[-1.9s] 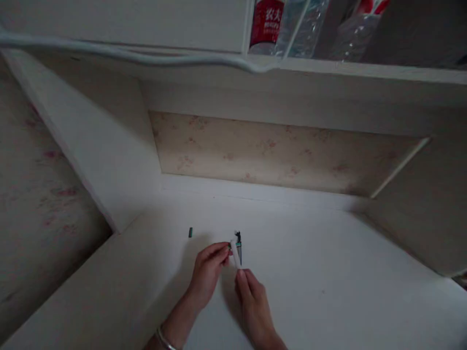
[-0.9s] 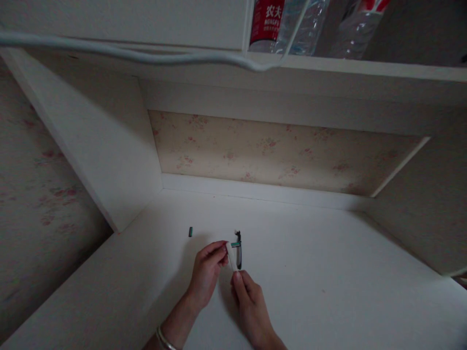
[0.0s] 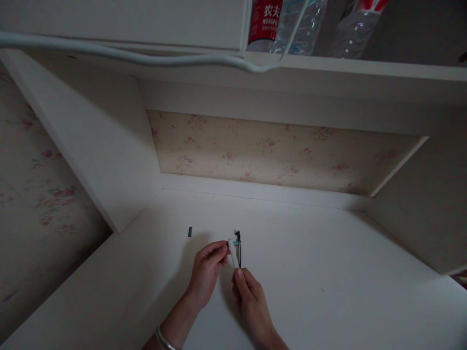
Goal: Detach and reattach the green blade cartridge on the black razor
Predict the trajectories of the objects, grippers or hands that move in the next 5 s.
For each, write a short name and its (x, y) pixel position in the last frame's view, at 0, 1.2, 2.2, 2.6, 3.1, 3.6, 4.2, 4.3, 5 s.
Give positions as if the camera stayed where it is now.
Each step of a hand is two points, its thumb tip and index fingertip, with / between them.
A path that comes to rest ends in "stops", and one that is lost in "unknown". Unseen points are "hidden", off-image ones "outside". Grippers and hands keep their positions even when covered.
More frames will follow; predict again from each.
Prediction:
white toothbrush with dark bristles: (236, 264) (233, 267) (233, 266) (233, 266) (239, 261) (240, 259) (271, 247) (278, 249) (296, 258)
right hand: (235, 271)/(235, 289) (236, 270)/(236, 289) (236, 270)/(236, 288) (236, 271)/(235, 288) (240, 269)/(237, 286) (242, 268)/(238, 281) (274, 253)/(271, 251) (282, 253)/(279, 253) (299, 259)/(295, 260)

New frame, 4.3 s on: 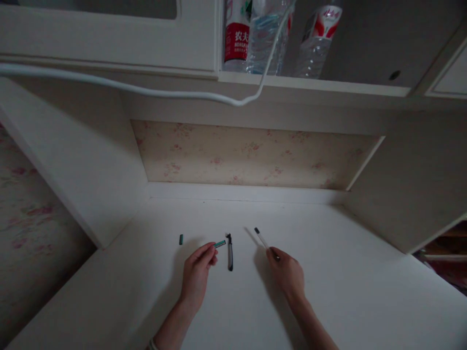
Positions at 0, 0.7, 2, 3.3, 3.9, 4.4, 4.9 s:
white toothbrush with dark bristles: (266, 247) (284, 254) (286, 258) stops
green blade cartridge: (220, 244) (226, 249) (234, 259) (296, 252) stops
left hand: (214, 249)/(215, 244) (220, 252)/(222, 248) (230, 258)/(234, 258) (231, 257)/(234, 258) (218, 252)/(220, 253) (183, 245)/(185, 234) (193, 240)/(191, 235)
right hand: (271, 251)/(268, 251) (286, 254)/(283, 256) (238, 263)/(235, 256) (297, 254)/(298, 258) (304, 252)/(301, 255) (304, 251)/(301, 254) (300, 250)/(296, 253)

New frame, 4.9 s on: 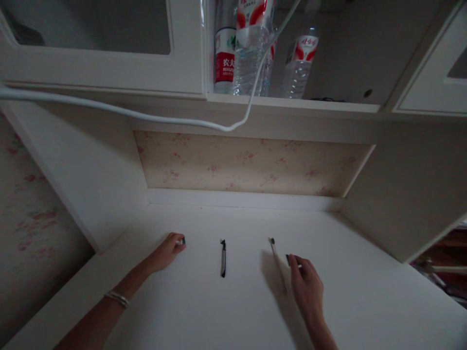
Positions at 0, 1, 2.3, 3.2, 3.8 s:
black razor handle: (223, 259) (232, 258) (224, 285) (224, 288) (224, 294)
green blade cartridge: (183, 241) (201, 253) (215, 262) (216, 264) (214, 268)
left hand: (187, 244)/(187, 240) (197, 255)/(208, 255) (211, 263)/(218, 259) (214, 270)/(219, 260) (211, 279)/(218, 264)
right hand: (291, 256)/(288, 259) (229, 255)/(230, 255) (223, 271)/(222, 285) (223, 271)/(222, 286) (221, 274)/(220, 294)

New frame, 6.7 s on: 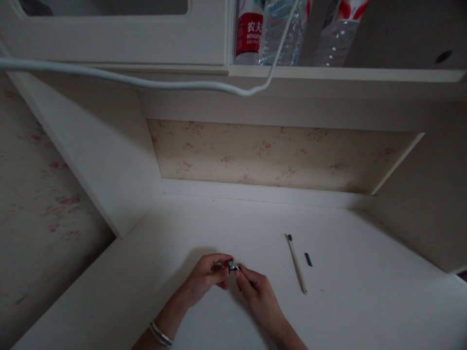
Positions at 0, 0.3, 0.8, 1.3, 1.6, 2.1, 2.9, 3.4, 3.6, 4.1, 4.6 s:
black razor handle: (244, 280) (241, 292) (242, 289) (235, 285) (237, 281) (261, 262) (305, 250) (309, 251) (309, 251) (313, 251) (316, 258)
green blade cartridge: (230, 264) (231, 263) (234, 260) (231, 257) (237, 254) (262, 237) (298, 237) (303, 239) stops
left hand: (231, 270)/(234, 261) (234, 265)/(235, 263) (234, 264)/(236, 263) (231, 260)/(234, 261) (232, 262)/(234, 255) (230, 258)/(232, 254) (233, 262)/(237, 262) (233, 262)/(238, 263) (233, 263)/(238, 264) (233, 264)/(239, 265) (236, 265)/(240, 272)
right hand: (237, 272)/(234, 287) (238, 265)/(233, 287) (239, 263)/(232, 280) (232, 272)/(225, 276) (234, 268)/(226, 268) (260, 250)/(258, 249) (304, 249)/(304, 254) (310, 251)/(310, 256) (310, 250)/(311, 255) (314, 252)/(315, 255) (250, 276)/(245, 278)

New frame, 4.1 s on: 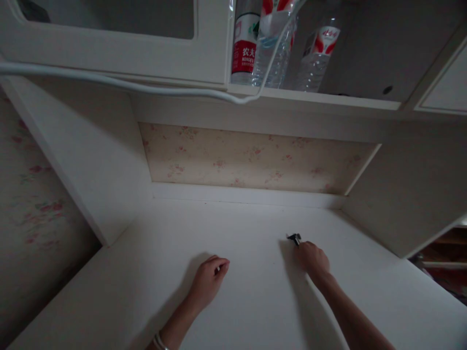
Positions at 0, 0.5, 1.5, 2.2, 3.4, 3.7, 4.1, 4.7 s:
left hand: (228, 263)/(233, 264) (232, 264)/(235, 270) (228, 263)/(228, 285) stops
right hand: (300, 247)/(300, 251) (244, 273)/(240, 276) (223, 294)/(219, 295) stops

